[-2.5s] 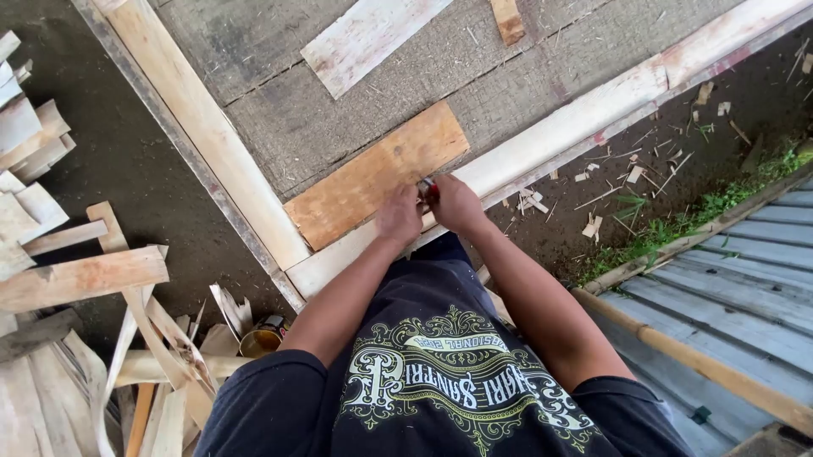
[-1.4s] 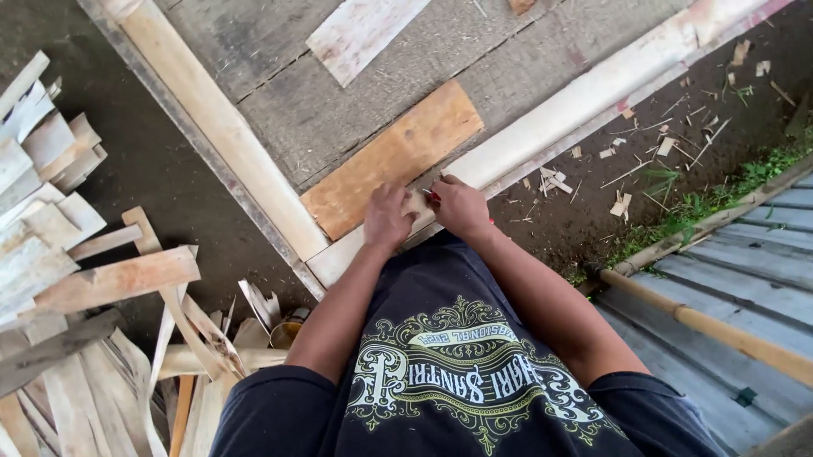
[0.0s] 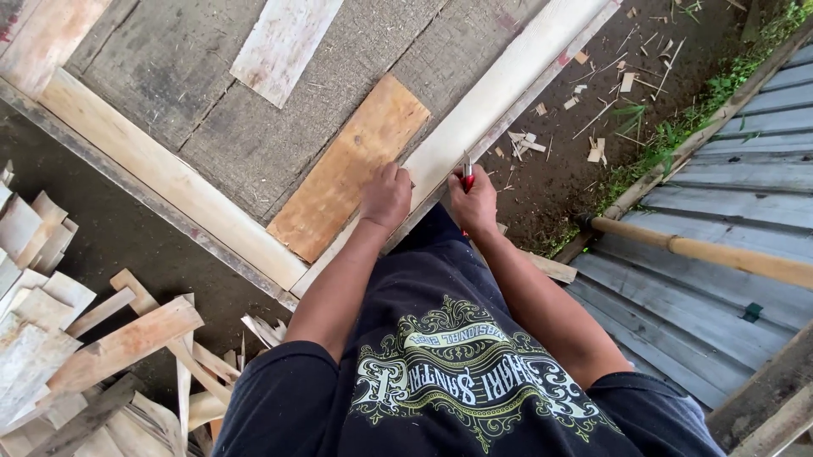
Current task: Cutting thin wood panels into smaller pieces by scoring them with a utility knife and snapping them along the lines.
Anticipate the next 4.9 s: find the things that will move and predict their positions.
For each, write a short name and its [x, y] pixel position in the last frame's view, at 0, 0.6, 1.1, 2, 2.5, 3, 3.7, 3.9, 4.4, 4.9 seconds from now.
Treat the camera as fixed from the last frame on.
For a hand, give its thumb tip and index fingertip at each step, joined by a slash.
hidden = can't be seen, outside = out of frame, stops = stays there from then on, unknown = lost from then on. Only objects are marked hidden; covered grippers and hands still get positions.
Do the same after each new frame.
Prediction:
red utility knife: [467, 176] [453, 181] [444, 177] [435, 124] [437, 116] [437, 116] [443, 117] [446, 114] [440, 111] [378, 141]
left hand: [404, 181]/[399, 185] [407, 184]/[398, 182] [396, 187]/[394, 181] [367, 182]/[333, 147] [366, 184]/[333, 148] [366, 191]/[339, 163] stops
right hand: [454, 178]/[456, 173] [440, 181]/[442, 176] [433, 182]/[436, 175] [422, 133]/[427, 113] [422, 129]/[434, 114] [422, 131]/[434, 118] [426, 130]/[438, 116] [429, 129]/[437, 120] [427, 126]/[439, 112] [371, 147]/[378, 139]

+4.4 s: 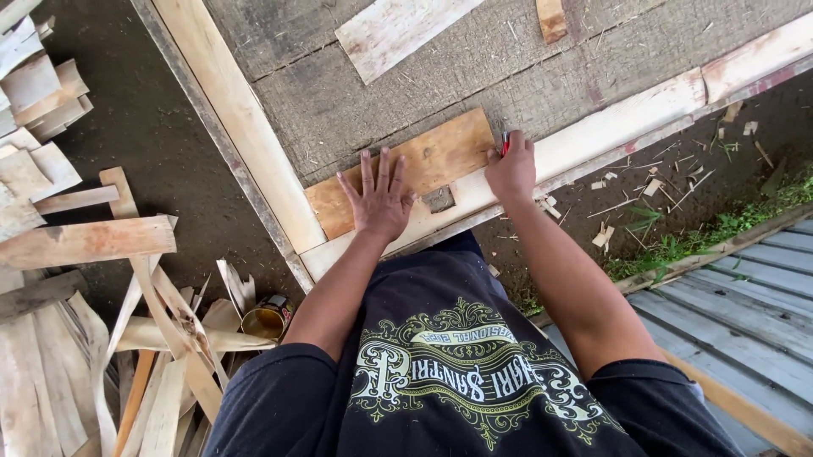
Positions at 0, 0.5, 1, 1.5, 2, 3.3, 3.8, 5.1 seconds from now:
red utility knife: [506, 146] [438, 149] [570, 208] [582, 71] [567, 19] [465, 180] stops
small tan veneer piece: [550, 18] [550, 18] [550, 18] [550, 18] [553, 2] [445, 195] stops
left hand: [414, 192]/[402, 158] [414, 191]/[400, 157] [434, 188]/[425, 152] [451, 152]/[438, 129] [397, 172]/[389, 156] [434, 215]/[429, 202] [435, 214]/[429, 200] [444, 209]/[430, 194]
right hand: [489, 154]/[504, 147] [430, 152]/[439, 147] [552, 203]/[566, 204] [556, 77]/[582, 64] [550, 34]/[563, 15] [459, 183]/[457, 180] stops

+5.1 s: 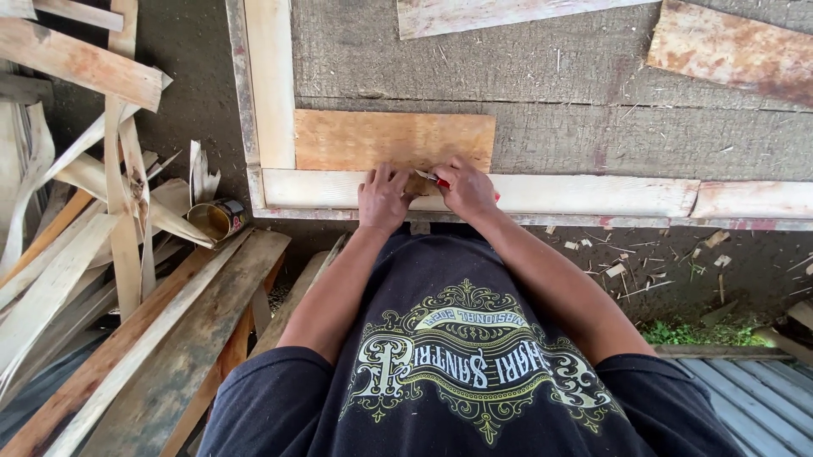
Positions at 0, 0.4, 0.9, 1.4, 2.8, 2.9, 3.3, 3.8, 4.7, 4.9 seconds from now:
red utility knife: [441, 183] [441, 186] [434, 189] [433, 193] [430, 205] [430, 205] [429, 203] [429, 201] [430, 169] [456, 177]
small tan veneer piece: [420, 187] [420, 185] [412, 184] [413, 184] [437, 182] [436, 182] [435, 182] [436, 185] [423, 162] [430, 167]
left hand: [415, 197]/[409, 177] [406, 195]/[408, 170] [397, 198]/[407, 172] [392, 194]/[407, 177] [420, 187]/[412, 174] [420, 187]/[412, 174] [420, 186]/[414, 173] [420, 186]/[414, 173] [408, 168]/[407, 145] [418, 195]/[415, 165]
right hand: [436, 183]/[435, 177] [435, 199]/[435, 179] [431, 195]/[428, 176] [426, 191]/[425, 174] [423, 221]/[428, 218] [425, 220]/[429, 219] [423, 220]/[428, 217] [423, 217]/[425, 217] [420, 182]/[429, 184] [438, 176]/[458, 173]

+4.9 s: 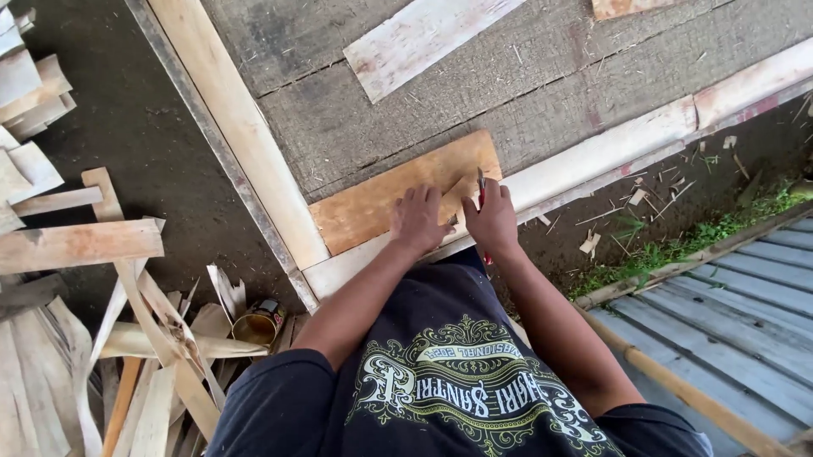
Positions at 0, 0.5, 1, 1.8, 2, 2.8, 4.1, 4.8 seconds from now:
red utility knife: [481, 196] [470, 189] [421, 131] [403, 145] [401, 141] [390, 134] [394, 144] [393, 133]
small tan veneer piece: [455, 198] [445, 189] [381, 128] [388, 123] stops
left hand: [453, 226]/[437, 202] [435, 209]/[431, 196] [362, 159]/[353, 136] [376, 143]/[373, 128] [377, 142]/[375, 126] [378, 144]/[378, 128] [378, 139]/[374, 128] [377, 148]/[373, 128]
right hand: [465, 203]/[481, 191] [451, 177]/[462, 183] [404, 119]/[417, 127] [401, 157]/[408, 158] [399, 151]/[406, 154] [390, 143]/[398, 147] [392, 160]/[399, 163] [396, 149]/[401, 154]

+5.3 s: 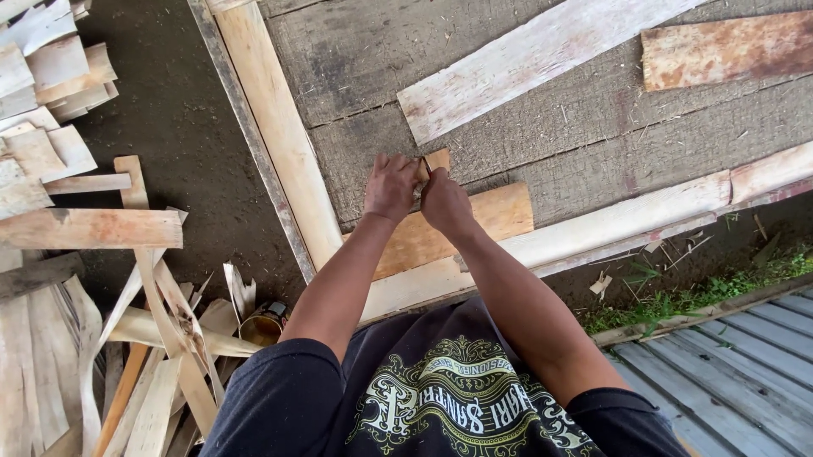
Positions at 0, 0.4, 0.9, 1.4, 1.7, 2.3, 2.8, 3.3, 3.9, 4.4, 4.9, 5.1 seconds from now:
red utility knife: [428, 171] [427, 170] [428, 171] [431, 178] [436, 194] [503, 225] [516, 246] [522, 258] [492, 262] [495, 259] [504, 255] [501, 251]
small tan veneer piece: [428, 165] [427, 164] [428, 164] [430, 165] [426, 164] [438, 199] [491, 230] [499, 244] [473, 257] stops
left hand: [414, 183]/[416, 166] [416, 179]/[418, 163] [415, 179]/[419, 164] [415, 176]/[417, 170] [417, 181]/[415, 163] [435, 193]/[439, 186] [479, 221]/[489, 210] [493, 236]/[497, 230] [464, 274]/[467, 252] stops
right hand: [427, 186]/[434, 188] [423, 184]/[432, 186] [426, 186]/[432, 187] [425, 199]/[435, 199] [436, 209]/[442, 212] [494, 215]/[493, 222] [500, 239]/[502, 239] [506, 251]/[511, 241] [487, 272]/[489, 264] [488, 267]/[489, 261] [490, 266]/[492, 260] [493, 263]/[495, 259]

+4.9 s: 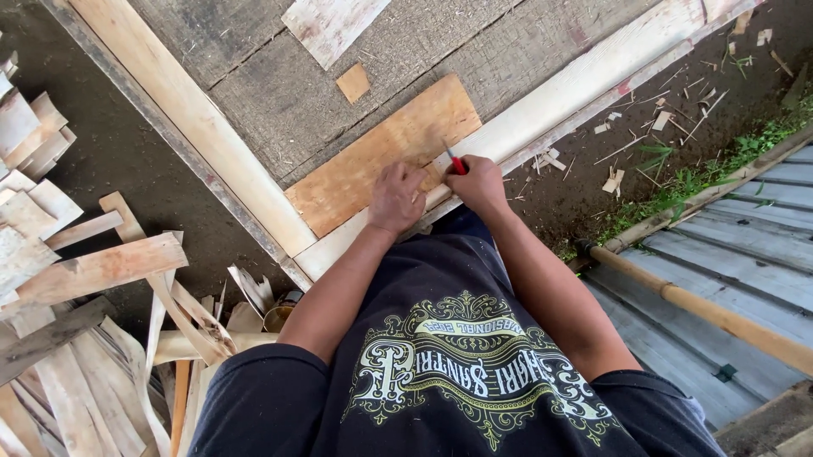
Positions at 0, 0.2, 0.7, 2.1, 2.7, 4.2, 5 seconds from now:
red utility knife: [457, 165] [455, 162] [455, 162] [450, 165] [445, 194] [454, 192] [455, 187]
left hand: [423, 196]/[424, 174] [422, 193]/[423, 176] [423, 195]/[424, 172] [415, 181]/[417, 185] stops
right hand: [446, 181]/[448, 175] [449, 177]/[451, 173] [447, 179]/[453, 174] [443, 180]/[455, 174] [436, 202]/[450, 202] [439, 193]/[443, 198] [445, 185]/[447, 184]

